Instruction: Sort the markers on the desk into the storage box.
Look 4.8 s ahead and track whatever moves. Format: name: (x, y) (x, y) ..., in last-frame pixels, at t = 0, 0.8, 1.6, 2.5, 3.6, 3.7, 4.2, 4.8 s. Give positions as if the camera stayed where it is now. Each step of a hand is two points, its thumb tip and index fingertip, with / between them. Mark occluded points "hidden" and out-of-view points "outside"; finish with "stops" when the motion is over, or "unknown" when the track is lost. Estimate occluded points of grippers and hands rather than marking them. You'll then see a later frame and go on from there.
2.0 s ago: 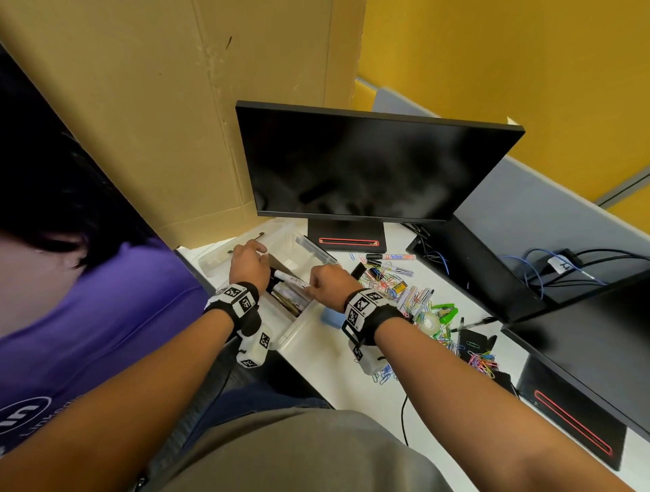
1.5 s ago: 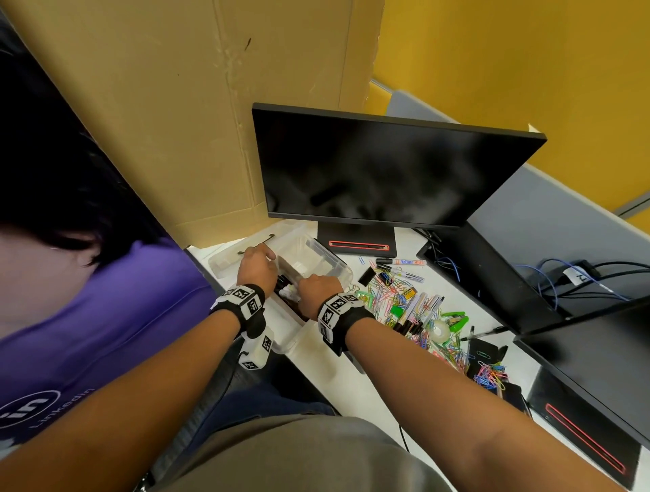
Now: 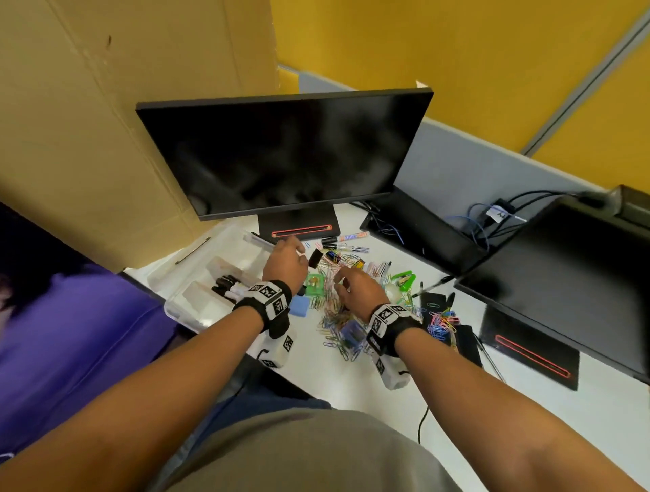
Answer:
yellow-green highlighter: hidden (382, 329) (382, 329) hidden (388, 312) (390, 309) (392, 306) (378, 283)
white marker: hidden (368, 273) (368, 273) (368, 273) (378, 282) (379, 280) (371, 279) (332, 283)
pale pink marker: hidden hidden hidden hidden (376, 275) (376, 274) (362, 273) (342, 279)
small red and white box: hidden (393, 318) (393, 318) hidden hidden hidden hidden (381, 298)
left hand: (298, 256)/(302, 254) (356, 284)/(354, 282) (364, 296)/(350, 275) (359, 292)/(349, 280) (375, 297)/(362, 295) (376, 293)/(363, 293) (367, 284)/(352, 290) (340, 296)/(322, 302)
right hand: (337, 283)/(337, 282) (405, 326)/(404, 322) (407, 333)/(403, 331) (395, 331)/(395, 315) (393, 329)/(402, 318) (395, 326)/(401, 314) (392, 319)/(399, 311) (375, 302)/(374, 297)

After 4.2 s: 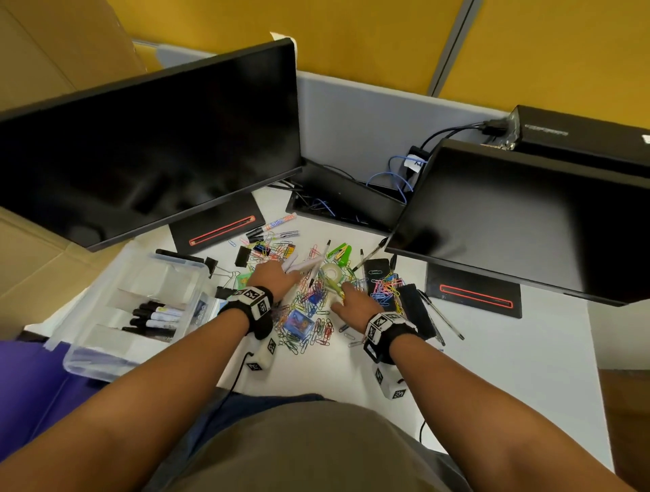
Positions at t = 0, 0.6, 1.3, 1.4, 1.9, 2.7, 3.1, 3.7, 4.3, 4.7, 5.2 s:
marker with bold black lettering: hidden (281, 297) (175, 304) (164, 311) (135, 319) (158, 330) stops
yellow-green highlighter: (332, 286) (308, 268) (203, 279) (181, 285) (142, 308) (161, 269) (160, 272) (170, 274) (149, 307) (155, 296) (146, 275)
white marker: (304, 265) (256, 284) (113, 291) (102, 297) (97, 312) (98, 315) (94, 309) (97, 305) (97, 297) (105, 295) (128, 298)
pale pink marker: (290, 262) (262, 278) (116, 266) (104, 273) (105, 289) (125, 298) (133, 304) (151, 303) (146, 319) (143, 316) (153, 323)
left hand: (298, 272)/(284, 282) (264, 296)/(246, 308) (119, 294)/(124, 304) (105, 300)/(106, 310) (101, 309)/(98, 320) (104, 314)/(110, 328) (103, 311)/(110, 326) (93, 299)/(100, 307) (89, 298)/(101, 295) (96, 307)/(105, 297) (115, 307)/(114, 306)
right hand: (331, 301)/(339, 290) (308, 290)/(306, 285) (199, 298)/(206, 290) (182, 305)/(191, 293) (146, 314)/(161, 309) (154, 288)/(162, 279) (153, 291)/(158, 291) (167, 292)/(175, 284) (156, 319)/(159, 301) (155, 313)/(164, 303) (138, 296)/(140, 277)

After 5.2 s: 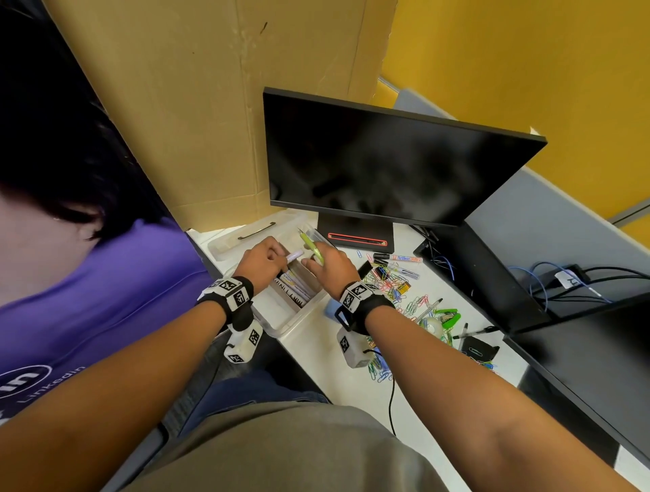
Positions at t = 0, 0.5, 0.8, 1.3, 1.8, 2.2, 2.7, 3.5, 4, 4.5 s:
yellow-green highlighter: (312, 246) (329, 248) (312, 253) (292, 264) (298, 262) (327, 242) (333, 250) (303, 258) (286, 274) (280, 273)
white marker: (295, 257) (302, 264) (301, 266) (300, 272) (299, 277) stops
small red and white box: hidden hidden hidden hidden hidden (326, 272) (311, 268) (280, 244) stops
left hand: (283, 258)/(284, 257) (282, 249)/(288, 253) (272, 247)/(273, 240) (271, 244)/(273, 233) (270, 246)/(274, 234) (283, 245)/(286, 246) (312, 260)/(306, 264) (279, 233)/(281, 226) stops
right hand: (304, 260)/(308, 246) (318, 261)/(322, 261) (313, 265)/(317, 257) (297, 273)/(304, 263) (294, 276)/(308, 273) (317, 244)/(311, 260) (322, 242)/(312, 254) (305, 262)/(308, 258) (288, 276)/(285, 267) (293, 278)/(281, 267)

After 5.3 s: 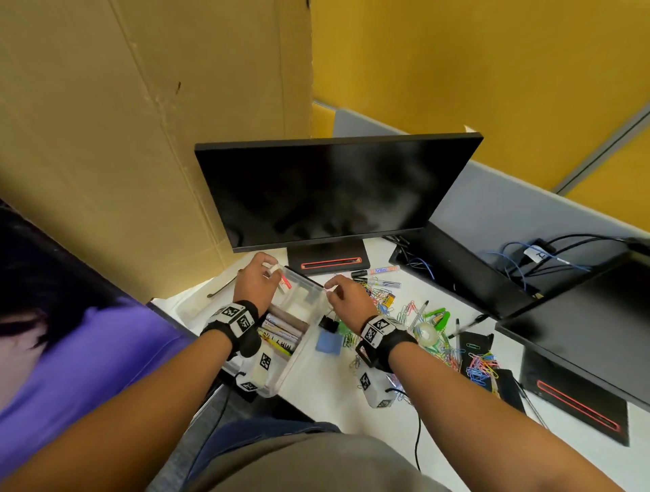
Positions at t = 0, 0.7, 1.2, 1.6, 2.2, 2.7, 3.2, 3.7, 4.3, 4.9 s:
small blue plastic box: hidden hidden (386, 377) (386, 377) (386, 377) (386, 377) (384, 372) (383, 364) (391, 351) (382, 342)
left hand: (278, 269)/(277, 263) (309, 309)/(307, 303) (309, 311)/(308, 311) (308, 307)/(311, 303) (334, 293)/(332, 292) (310, 307)/(306, 307) (308, 306)/(304, 311) (308, 305)/(302, 307) (304, 302)/(297, 301) (302, 308)/(299, 304)
right hand: (329, 292)/(325, 290) (351, 330)/(347, 330) (368, 342)/(366, 349) (376, 344)/(373, 347) (400, 360)/(397, 365) (388, 367)/(389, 352) (386, 369)/(389, 353) (381, 375)/(383, 347) (387, 362)/(388, 353) (378, 350)/(381, 336)

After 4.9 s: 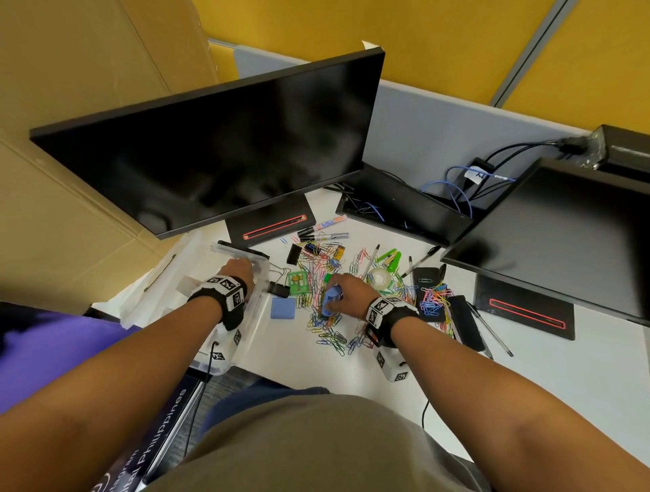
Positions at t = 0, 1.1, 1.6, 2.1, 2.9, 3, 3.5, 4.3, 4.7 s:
small red and white box: hidden (188, 263) (187, 272) (184, 273) (188, 276) (188, 276) (194, 254) hidden hidden
small blue plastic box: (331, 298) (209, 249) (212, 276) hidden hidden hidden (218, 274) stops
left hand: (248, 281)/(246, 277) (178, 247)/(172, 246) (177, 253)/(174, 254) (171, 256)/(172, 258) (179, 258)/(180, 260) (179, 259)/(180, 260) (179, 246)/(180, 242) (186, 271)/(193, 271) (186, 273)/(194, 271)
right hand: (327, 307)/(329, 292) (206, 260)/(211, 241) (218, 276)/(216, 274) (210, 273)/(211, 274) (215, 275)/(217, 278) (215, 276)/(219, 280) (205, 262)/(211, 263) (209, 266)/(211, 264) (215, 270)/(219, 265)

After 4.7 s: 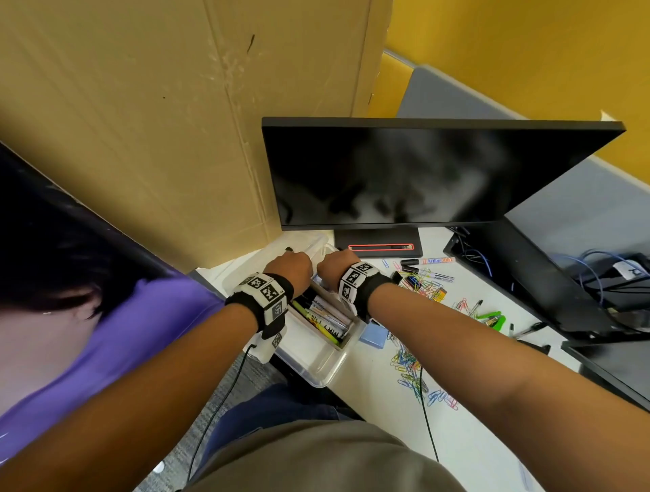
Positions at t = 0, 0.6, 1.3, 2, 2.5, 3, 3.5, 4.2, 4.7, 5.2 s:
small blue-purple sharpener: hidden hidden hidden (458, 355) (457, 354) (453, 353) (453, 354) (417, 315) (386, 281) (361, 274)
left hand: (304, 274)/(307, 273) (305, 277)/(308, 274) (395, 281)/(391, 287) (418, 352)/(427, 326) (418, 354)/(421, 344) (424, 343)/(423, 344) (425, 343)/(425, 343) (426, 323)/(429, 326) (361, 289)/(364, 290) (342, 277)/(351, 279)
right hand: (327, 278)/(329, 273) (331, 279)/(334, 273) (422, 293)/(414, 293) (490, 390)/(482, 378) (458, 388)/(455, 363) (459, 379)/(453, 369) (452, 374)/(449, 366) (463, 342)/(462, 345) (391, 293)/(391, 296) (362, 281)/(366, 287)

